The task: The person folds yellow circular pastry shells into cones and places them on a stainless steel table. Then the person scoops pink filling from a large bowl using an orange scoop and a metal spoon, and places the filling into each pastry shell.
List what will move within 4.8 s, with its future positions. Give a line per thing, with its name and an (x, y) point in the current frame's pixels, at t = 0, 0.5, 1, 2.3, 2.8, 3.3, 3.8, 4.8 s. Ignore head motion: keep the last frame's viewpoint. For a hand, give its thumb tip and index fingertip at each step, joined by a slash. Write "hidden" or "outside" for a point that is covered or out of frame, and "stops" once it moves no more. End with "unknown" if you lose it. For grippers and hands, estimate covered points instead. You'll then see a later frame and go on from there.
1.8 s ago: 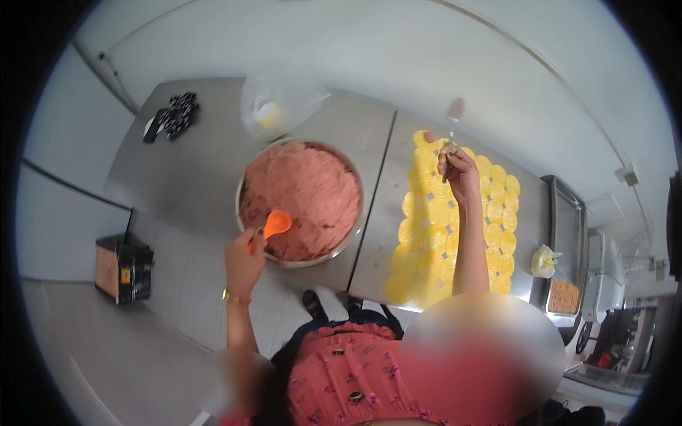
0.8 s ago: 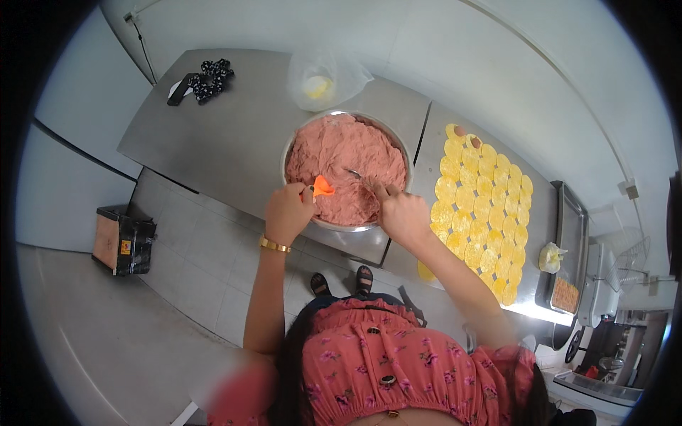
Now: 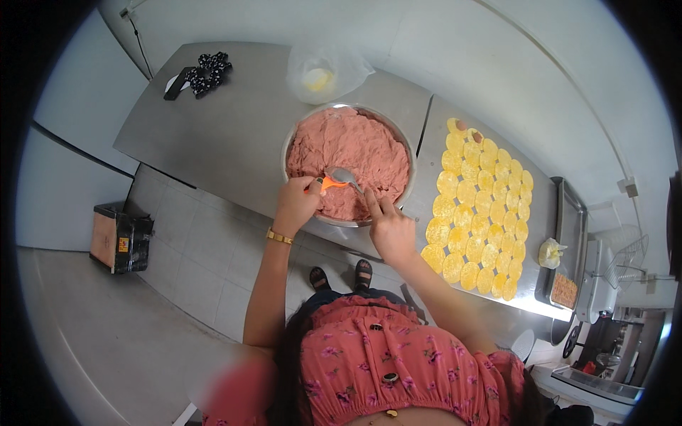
orange plastic scoop: (328, 183) (330, 181) (330, 183) (336, 170) (337, 171) (341, 171) (346, 176) (335, 179)
metal spoon: (351, 182) (359, 179) (354, 183) (359, 177) (367, 175) (368, 168) (422, 161) (499, 156)
left hand: (319, 180)/(314, 192) (318, 180)/(317, 194) (319, 183)/(320, 195) (324, 175)/(319, 181) (327, 176)/(323, 181) (329, 178)/(325, 181) (332, 182)/(329, 187) (321, 186)/(317, 192)
right hand: (384, 216)/(373, 190) (388, 221)/(378, 193) (380, 224)/(374, 193) (388, 215)/(381, 187) (396, 206)/(391, 183) (404, 198)/(394, 179) (442, 180)/(431, 174) (504, 169)/(501, 169)

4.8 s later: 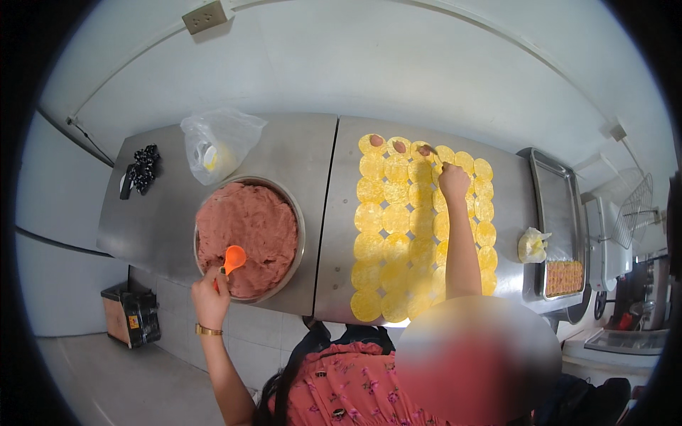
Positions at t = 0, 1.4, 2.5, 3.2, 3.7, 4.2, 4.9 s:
metal spoon: (436, 157) (251, 252) (278, 246) (278, 265) (275, 266) (280, 250) (273, 269)
left hand: (220, 273)/(221, 277) (221, 280)/(218, 280) (221, 275)/(219, 277) (217, 283)/(220, 273) (216, 282)/(221, 269) (218, 278)/(222, 267) (238, 275)/(237, 268)
right hand: (445, 169)/(444, 170) (298, 267)/(273, 247) (309, 257)/(302, 247) (303, 277)/(301, 270) (302, 280)/(299, 272) (312, 266)/(306, 258) (298, 285)/(295, 278)

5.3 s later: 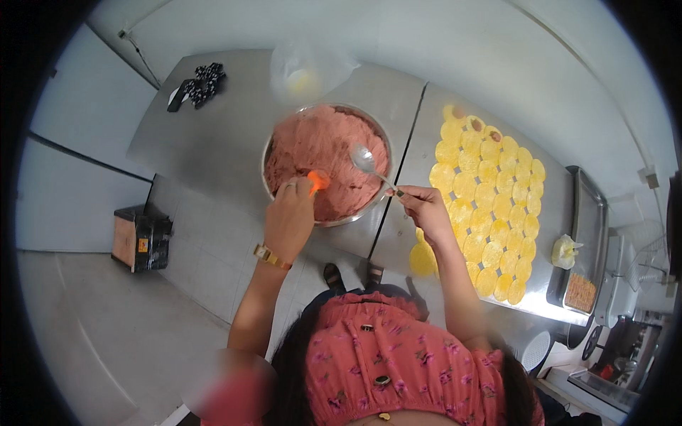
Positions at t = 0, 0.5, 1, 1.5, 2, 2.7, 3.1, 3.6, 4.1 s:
orange plastic scoop: (317, 181) (305, 186) (302, 187) (304, 187) (304, 188) (305, 187) (305, 187) (305, 187) (311, 183)
metal spoon: (376, 174) (508, 131) (508, 144) (509, 140) (510, 140) (510, 140) (511, 138) (516, 137) (363, 133)
left hand: (307, 193)/(304, 187) (291, 200)/(290, 188) (284, 202)/(285, 191) (288, 201)/(287, 190) (286, 203)/(286, 192) (286, 201)/(286, 193) (285, 202)/(286, 193) (286, 201)/(286, 193) (291, 196)/(291, 195)
right hand: (397, 195)/(388, 193) (516, 145)/(515, 144) (516, 158)/(516, 159) (518, 157)/(519, 157) (518, 158)/(518, 156) (517, 157)/(517, 156) (518, 158)/(518, 156) (526, 158)/(526, 158) (407, 150)/(388, 135)

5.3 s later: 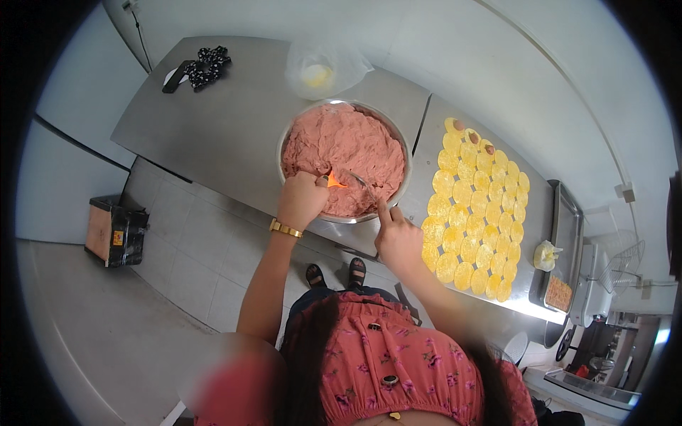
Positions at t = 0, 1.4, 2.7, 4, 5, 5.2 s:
orange plastic scoop: (332, 180) (346, 189) (337, 182) (336, 178) (330, 176) (329, 175)
left hand: (321, 178)/(315, 190) (338, 189)/(334, 200) (326, 182)/(321, 201) (324, 177)/(318, 191) (319, 181)/(313, 190) (319, 182)/(314, 193)
right hand: (385, 229)/(382, 200) (378, 243)/(379, 212) (385, 235)/(377, 200) (380, 232)/(380, 197) (387, 226)/(383, 194) (385, 229)/(381, 195)

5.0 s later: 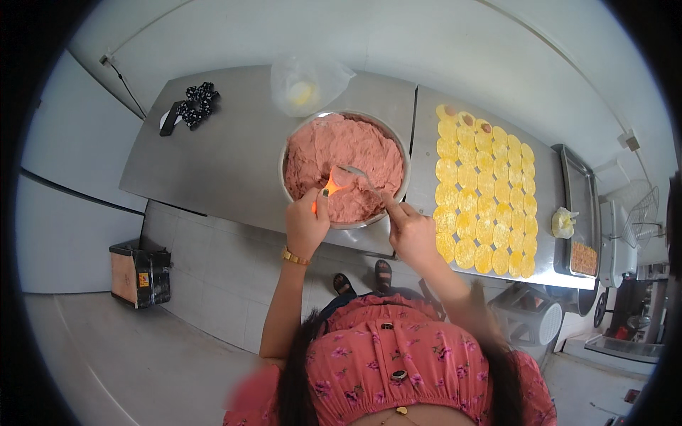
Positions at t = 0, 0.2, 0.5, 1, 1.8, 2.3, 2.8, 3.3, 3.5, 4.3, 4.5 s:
orange plastic scoop: (331, 186) (331, 186) (331, 187) (331, 184) (338, 182) (340, 182) (324, 193) (324, 196) (325, 195) (329, 184) (317, 190)
metal spoon: (363, 177) (362, 182) (361, 184) (362, 175) (382, 185) (381, 189) (548, 123) (513, 141) (504, 143) (361, 162) (353, 134)
left hand: (323, 193)/(319, 203) (322, 195)/(320, 205) (323, 197)/(319, 205) (326, 196)/(320, 201) (325, 196)/(321, 199) (325, 194)/(322, 197) (312, 208)/(307, 216) (312, 209)/(307, 221) (312, 208)/(308, 218) (313, 196)/(306, 203) (305, 199)/(300, 207)
right hand: (395, 224)/(385, 194) (394, 227)/(384, 195) (395, 225)/(384, 196) (396, 211)/(391, 187) (407, 199)/(398, 196) (411, 202)/(397, 197) (541, 146)/(543, 137) (515, 155)/(514, 154) (511, 157)/(509, 157) (401, 168)/(385, 153) (385, 143)/(374, 132)

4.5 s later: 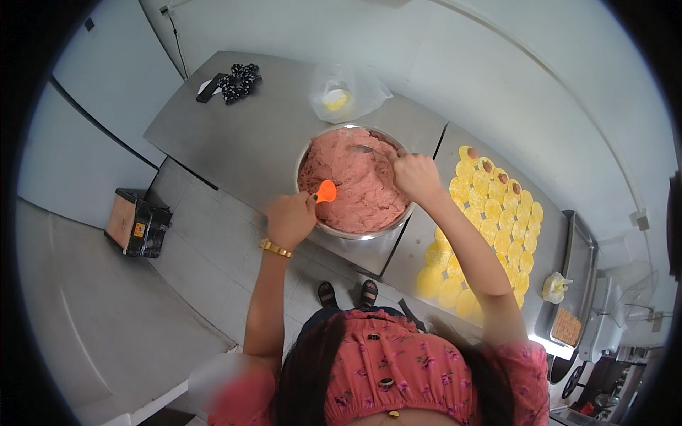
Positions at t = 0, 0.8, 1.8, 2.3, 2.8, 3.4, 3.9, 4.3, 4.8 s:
orange plastic scoop: (325, 193) (337, 203) (343, 206) (347, 209) (349, 209) (345, 211) (356, 215) (348, 200) (346, 199)
metal spoon: (373, 150) (373, 201) (364, 215) (368, 210) (369, 213) (365, 214) (373, 207) (386, 201) (366, 205)
left hand: (312, 198)/(305, 205) (326, 200)/(325, 214) (334, 205)/(330, 217) (336, 208)/(333, 220) (337, 208)/(333, 220) (331, 210)/(326, 227) (344, 217)/(337, 221) (340, 201)/(333, 207) (336, 202)/(329, 210)
right hand: (400, 167)/(392, 154) (395, 242)/(391, 212) (385, 260)/(381, 230) (381, 257)/(382, 224) (381, 258)/(382, 225) (378, 260)/(379, 229) (391, 237)/(385, 216) (401, 248)/(401, 223) (387, 248)/(387, 219)

